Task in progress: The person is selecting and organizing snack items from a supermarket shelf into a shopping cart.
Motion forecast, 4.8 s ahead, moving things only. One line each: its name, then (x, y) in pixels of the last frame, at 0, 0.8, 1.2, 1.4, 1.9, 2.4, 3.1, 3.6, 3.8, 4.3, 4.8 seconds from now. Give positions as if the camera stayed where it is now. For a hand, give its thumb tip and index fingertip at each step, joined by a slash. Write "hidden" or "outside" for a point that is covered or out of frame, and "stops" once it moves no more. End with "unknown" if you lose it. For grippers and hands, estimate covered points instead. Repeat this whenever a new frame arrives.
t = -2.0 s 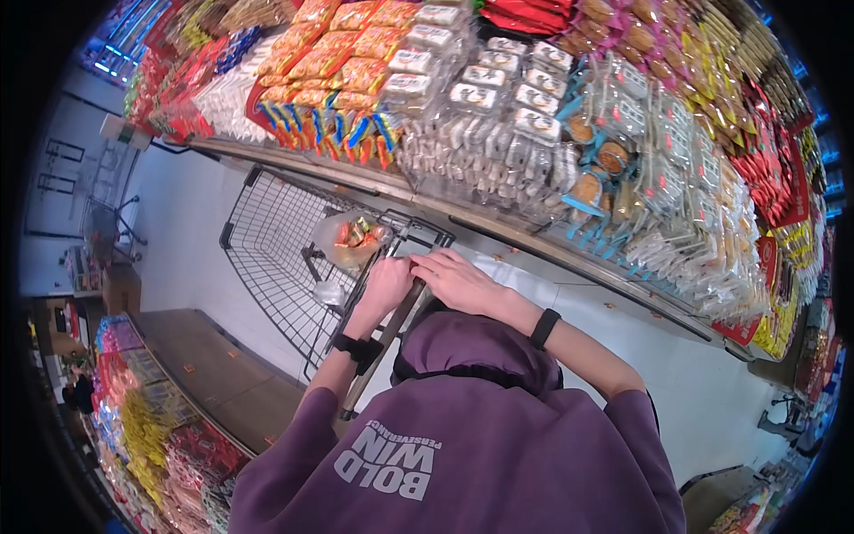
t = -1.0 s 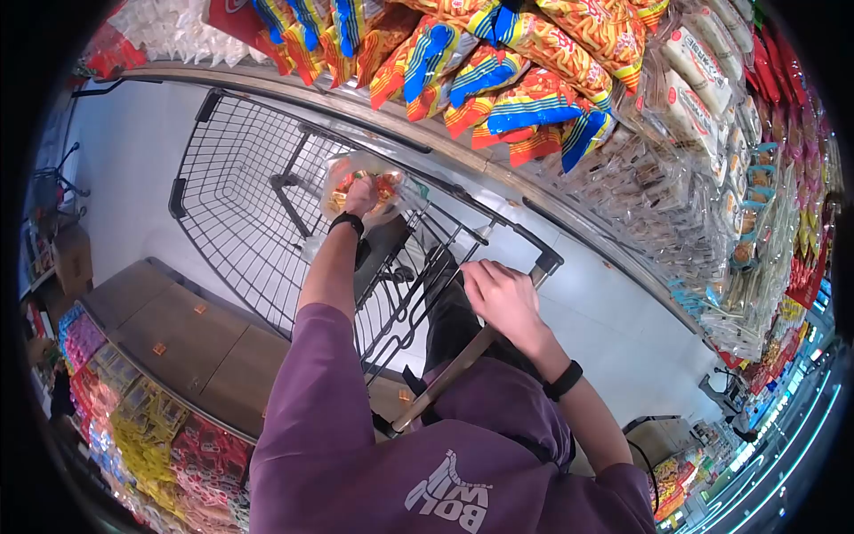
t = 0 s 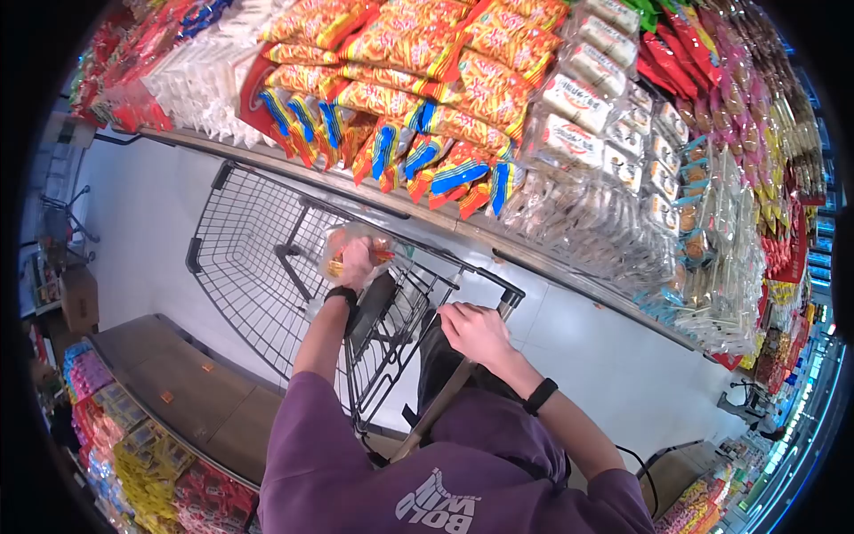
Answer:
orange snack packet: (355, 256) (463, 348) (615, 301) (635, 311) (653, 324) (648, 327) (621, 329) (618, 310) (630, 290) (623, 237) (518, 1)
clear plastic bag of snacks: (355, 256) (328, 250) stops
left hand: (375, 253)/(370, 252) (429, 366)/(417, 366) (561, 324)/(561, 302) (633, 349)/(624, 298) (660, 355)/(649, 306) (647, 363)/(640, 311) (634, 370)/(626, 336) (635, 346)/(625, 317) (639, 317)/(631, 284) (643, 269)/(625, 218) (460, 309)/(446, 306)
right hand: (446, 320)/(448, 314) (480, 368)/(490, 288) (637, 324)/(623, 295) (670, 323)/(652, 303) (706, 320)/(704, 311) (672, 362)/(676, 314) (685, 344)/(683, 296) (638, 357)/(661, 296) (662, 344)/(705, 295) (635, 310)/(685, 254) (547, 29)/outside

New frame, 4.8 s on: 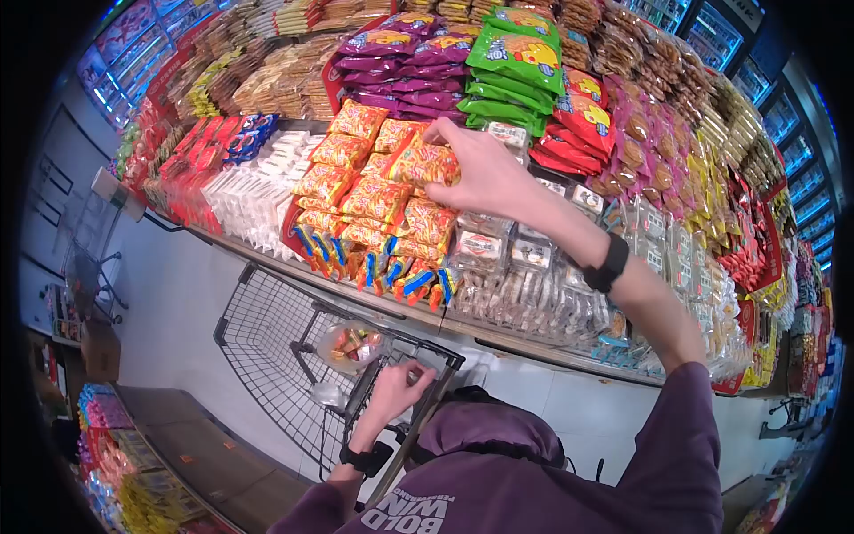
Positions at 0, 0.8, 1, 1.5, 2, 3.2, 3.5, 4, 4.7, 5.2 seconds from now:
orange snack packet: (427, 163) (392, 154) stops
left hand: (432, 373)/(424, 373) (404, 398)/(395, 387) (399, 398)/(390, 386) (393, 396)/(388, 381) (394, 390)/(383, 388) (417, 420)/(427, 414) (510, 473)/(534, 459) (573, 443)/(589, 441) (362, 391)/(343, 402) (532, 405)/(529, 399)
right hand: (433, 185)/(435, 139) (371, 180)/(372, 153) (369, 181)/(371, 152) (367, 363)/(365, 357) (387, 377)/(387, 366) (526, 470)/(525, 467) (549, 451)/(550, 448) (533, 404)/(533, 400) (606, 474)/(615, 489) (520, 404)/(525, 406)

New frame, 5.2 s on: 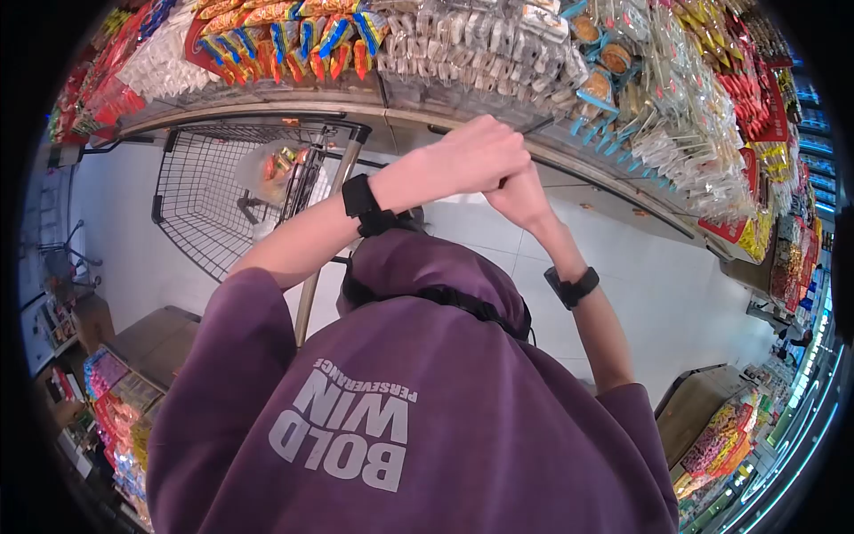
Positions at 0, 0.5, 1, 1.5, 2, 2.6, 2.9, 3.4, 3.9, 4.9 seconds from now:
metal shopping cart: (247, 198) (246, 205) (252, 215) (244, 221) (245, 215) (246, 214) (245, 211) (234, 205) stops
left hand: (498, 172)/(493, 164) (329, 242)/(315, 245) (293, 258)/(303, 249) (208, 297)/(196, 271) (213, 286)/(210, 262) (209, 298)/(219, 272) (196, 280)/(209, 271) (140, 243)/(143, 242) (123, 255)/(126, 257) unknown
right hand: (484, 181)/(491, 184) (373, 264)/(375, 255) (311, 250)/(307, 258) (330, 255)/(338, 267) (356, 265)/(372, 277) (369, 257)/(386, 272) (377, 257)/(400, 272) (200, 243)/(213, 236) (157, 241)/(168, 239) unknown

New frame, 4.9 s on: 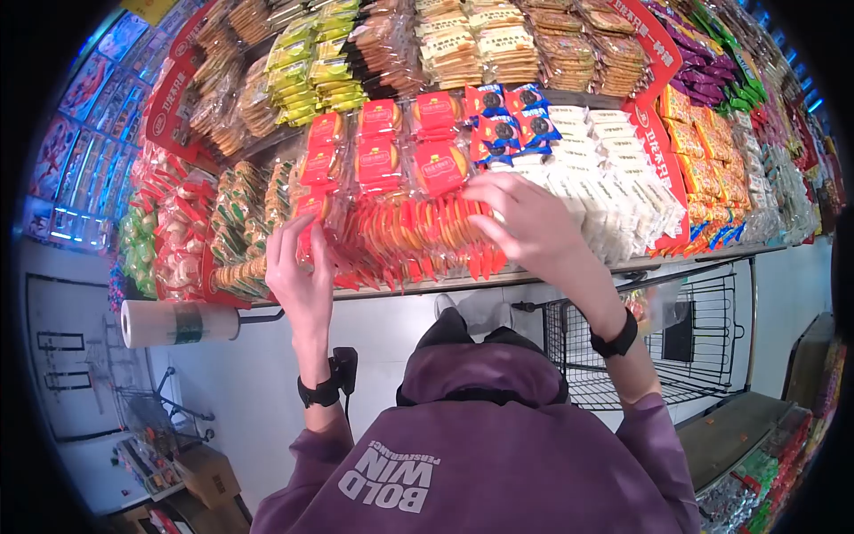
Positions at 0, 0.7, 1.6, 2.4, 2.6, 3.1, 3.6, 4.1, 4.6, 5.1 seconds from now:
red biscuit packet: (319, 167) (319, 167) (324, 169) (378, 207) (374, 204) (377, 206) (377, 206) (377, 206) (377, 206) hidden
red biscuit packet: (439, 168) (439, 168) (439, 168) (439, 168) (439, 168) (439, 151) (445, 194) (430, 198) stops
red biscuit packet: (376, 162) (376, 162) (376, 162) (376, 162) (376, 162) (376, 162) (376, 162) (376, 162) (374, 162) (368, 203)
left hand: (316, 231)/(309, 218) (307, 209)/(291, 189) (297, 201)/(291, 181) (294, 200)/(291, 184) (310, 212)/(305, 192) (372, 242)/(372, 220) (374, 240)/(372, 218) (373, 243)/(373, 222) (315, 230)/(290, 200) (322, 234)/(304, 186)
right hand: (481, 223)/(475, 192) (434, 169)/(423, 137) (324, 181)/(321, 149) (372, 226)/(370, 209) (378, 217)/(374, 199) (439, 171)/(419, 127) (437, 218)/(428, 172) (416, 202)/(413, 178) (381, 176)/(369, 137) (369, 222)/(369, 190)

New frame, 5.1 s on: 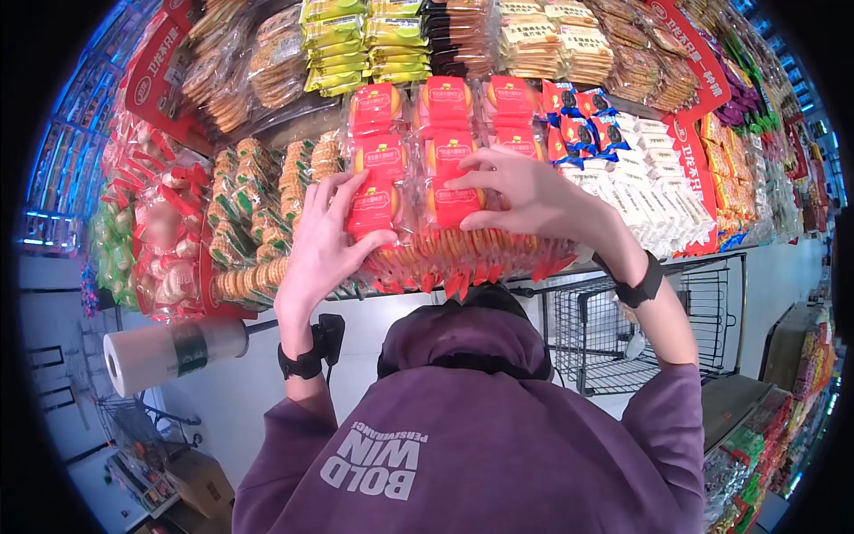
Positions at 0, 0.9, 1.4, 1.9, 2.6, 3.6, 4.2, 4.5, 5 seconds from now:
left hand: (391, 237)/(363, 174) (437, 204)/(412, 131) (404, 237)/(391, 193) (469, 240)/(474, 202) (469, 243)/(473, 204) (512, 253)/(515, 209) stops
right hand: (468, 227)/(458, 186) (475, 179)/(457, 120) (465, 167)/(452, 135) (514, 118)/(498, 78) (509, 117)/(498, 74) (502, 127)/(494, 98) (599, 160)/(598, 111) (570, 162)/(577, 121) (576, 129)/(580, 99)

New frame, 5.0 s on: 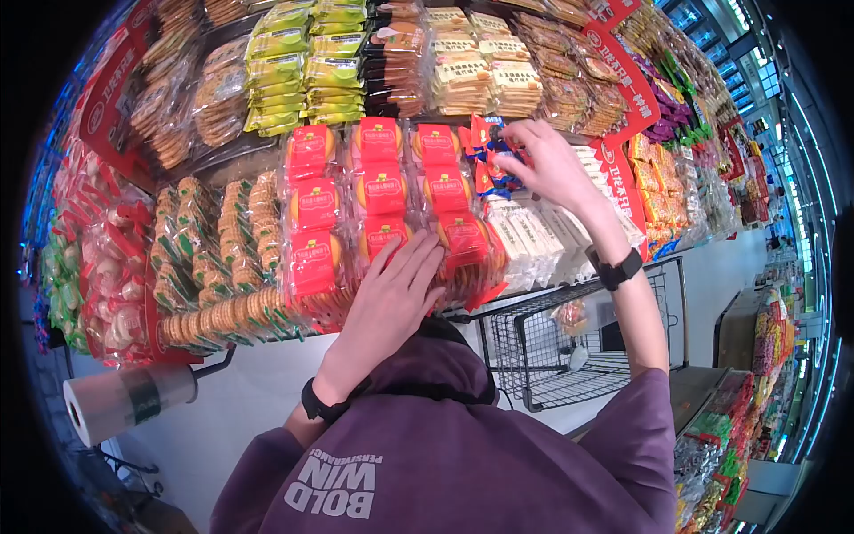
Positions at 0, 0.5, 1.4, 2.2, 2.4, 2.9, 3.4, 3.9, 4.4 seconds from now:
blue and red Oreo packet: (487, 133) (481, 135) (513, 125) (505, 133) (504, 129) hidden hidden hidden (490, 130)
left hand: (440, 291)/(439, 248) (439, 292)/(439, 248) (521, 181)/(520, 154) (490, 138)/(497, 115) (494, 138)/(492, 118) (517, 141)/(516, 128) (501, 193)/(514, 127) (506, 187)/(512, 128) (445, 82)/(466, 63)
right hand: (503, 164)/(508, 135) (486, 143)/(473, 111) (540, 181)/(536, 149) (536, 144)/(522, 116) (530, 148)/(519, 123) (551, 176)/(555, 159) (538, 193)/(532, 128) (529, 188)/(536, 127) (493, 91)/(488, 60)

